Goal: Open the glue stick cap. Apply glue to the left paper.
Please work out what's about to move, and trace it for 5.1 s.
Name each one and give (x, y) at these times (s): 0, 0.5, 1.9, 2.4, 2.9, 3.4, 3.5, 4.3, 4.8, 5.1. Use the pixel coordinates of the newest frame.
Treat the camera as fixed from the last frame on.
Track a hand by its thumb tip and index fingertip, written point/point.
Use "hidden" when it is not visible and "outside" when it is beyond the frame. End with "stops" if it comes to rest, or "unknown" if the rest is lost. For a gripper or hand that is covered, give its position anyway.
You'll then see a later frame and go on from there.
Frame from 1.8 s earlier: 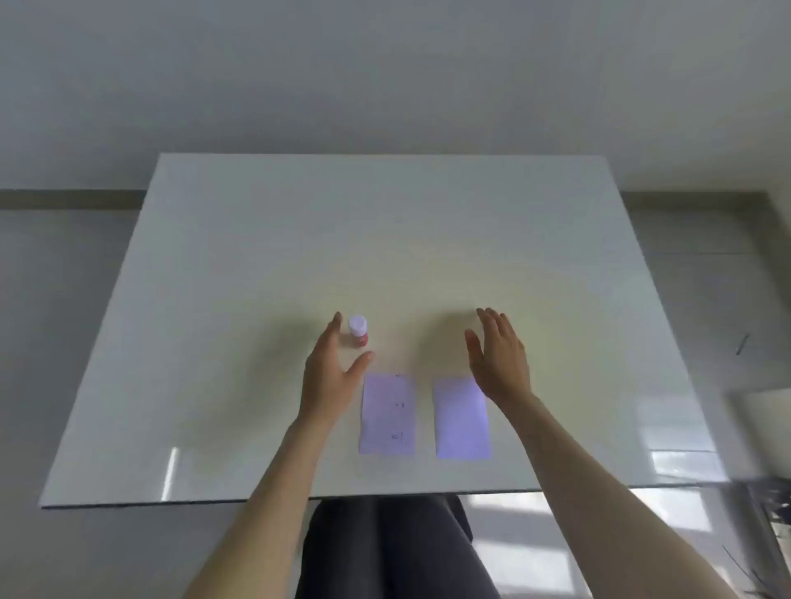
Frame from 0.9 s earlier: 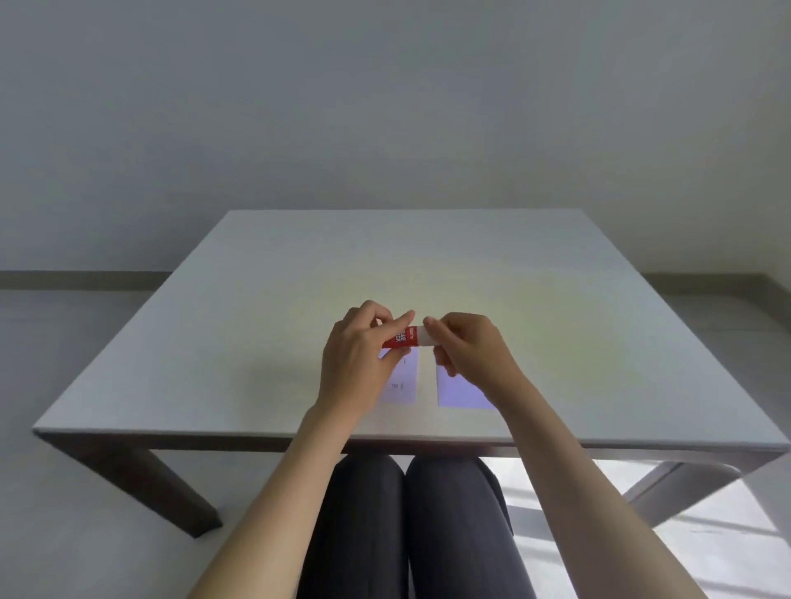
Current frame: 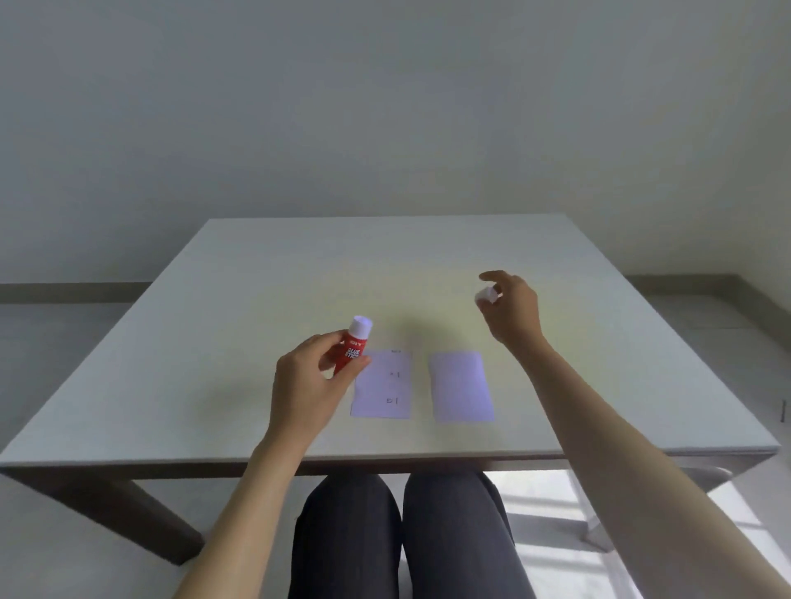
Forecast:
red glue stick: (352, 348) (372, 351) (382, 344) (404, 356) (400, 344) (413, 344) (397, 373) (415, 388) (442, 355) (405, 357)
white glue stick cap: (486, 296) (484, 322) stops
left hand: (364, 358)/(358, 337) (382, 345)/(374, 330) (385, 339)/(390, 329) (400, 352)/(406, 328) (369, 401)/(368, 346) (370, 404)/(355, 334) (373, 406)/(360, 341) (373, 408)/(373, 359) (369, 405)/(372, 357) (371, 407)/(369, 346)
right hand: (488, 295)/(482, 279) (472, 321)/(485, 288) (401, 361)/(385, 378) (406, 349)/(389, 349) (393, 345)/(387, 350) (403, 345)/(403, 353) (385, 376)/(383, 378) (398, 396)/(398, 399) (431, 359)/(426, 367) (393, 362)/(391, 371)

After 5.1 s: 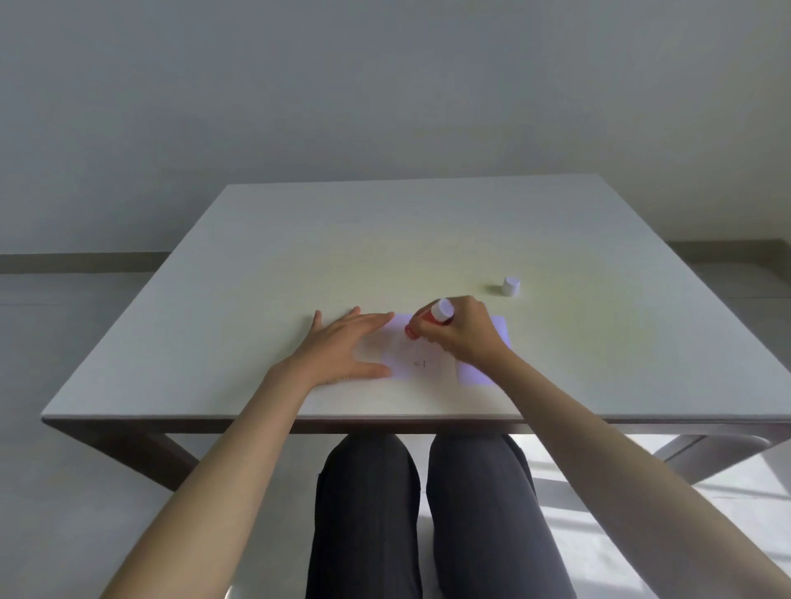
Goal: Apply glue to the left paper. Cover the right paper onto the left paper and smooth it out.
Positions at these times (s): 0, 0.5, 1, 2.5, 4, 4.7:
red glue stick: (428, 320) (434, 308) (452, 324) (358, 278) stops
purple paper with pen marks: (408, 348) (408, 348) (408, 348) (408, 348) (467, 318) (491, 339)
left hand: (393, 370)/(390, 310) (391, 368)/(388, 307) (391, 369)/(386, 307) (357, 268)/(357, 283) (436, 328)/(441, 337) (461, 352)/(460, 363)
right hand: (415, 325)/(413, 334) (423, 308)/(429, 317) (436, 324)/(437, 320) (391, 367)/(399, 348) (503, 324)/(496, 339) (515, 360)/(522, 371)

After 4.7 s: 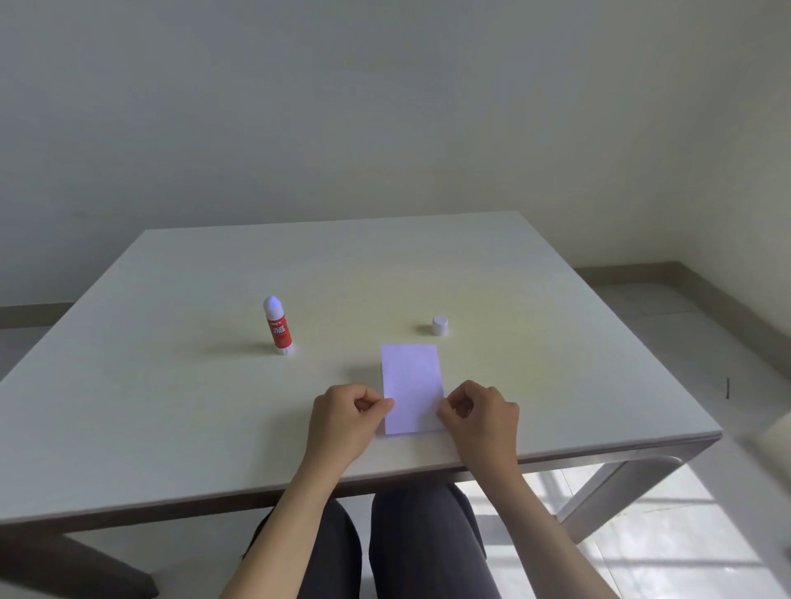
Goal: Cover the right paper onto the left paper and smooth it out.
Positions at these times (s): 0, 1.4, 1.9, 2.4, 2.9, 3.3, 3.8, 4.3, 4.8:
purple paper with pen marks: (413, 388) (359, 391) stops
left hand: (390, 399)/(387, 413) (344, 411)/(342, 364) (348, 411)/(347, 366) (347, 412)/(344, 364) (346, 414)/(344, 365) (345, 413)/(345, 363) (346, 415)/(345, 365) (345, 413)/(343, 363) (343, 412)/(339, 359)
right hand: (444, 403)/(450, 414) (391, 402)/(381, 368) (337, 402)/(345, 367) (355, 396)/(364, 355) (340, 447)/(362, 377) (317, 431)/(336, 365) (327, 434)/(340, 371) (363, 410)/(375, 356) (365, 409)/(375, 355)

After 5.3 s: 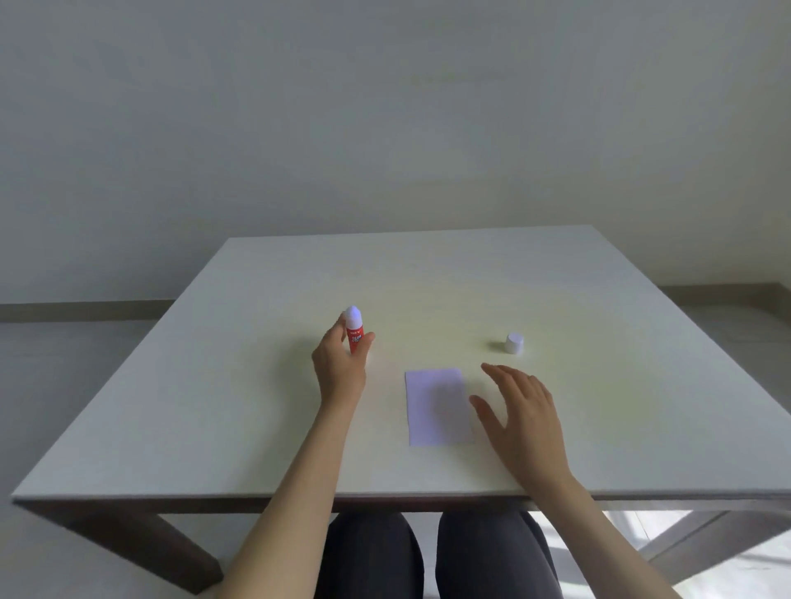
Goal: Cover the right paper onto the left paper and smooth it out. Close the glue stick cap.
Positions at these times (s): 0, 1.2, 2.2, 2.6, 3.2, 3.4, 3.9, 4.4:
red glue stick: (356, 335) (419, 346) (377, 345) (394, 349) (404, 368) (406, 374) (372, 324) (373, 333)
white glue stick cap: (514, 343) (514, 343) (470, 342) (446, 341) (430, 361) (428, 372) (368, 302) (371, 314)
left hand: (370, 335)/(356, 326) (429, 337)/(430, 331) (394, 349)/(387, 335) (410, 353)/(403, 338) (421, 376)/(403, 363) (424, 385)/(405, 376) (386, 323)/(372, 332) (385, 336)/(374, 339)
right hand: (476, 400)/(484, 370) (439, 367)/(428, 379) (506, 350)/(503, 320) (449, 346)/(448, 326) (424, 346)/(434, 344) (422, 356)/(465, 376) (478, 362)/(468, 381) (478, 399)/(462, 376)

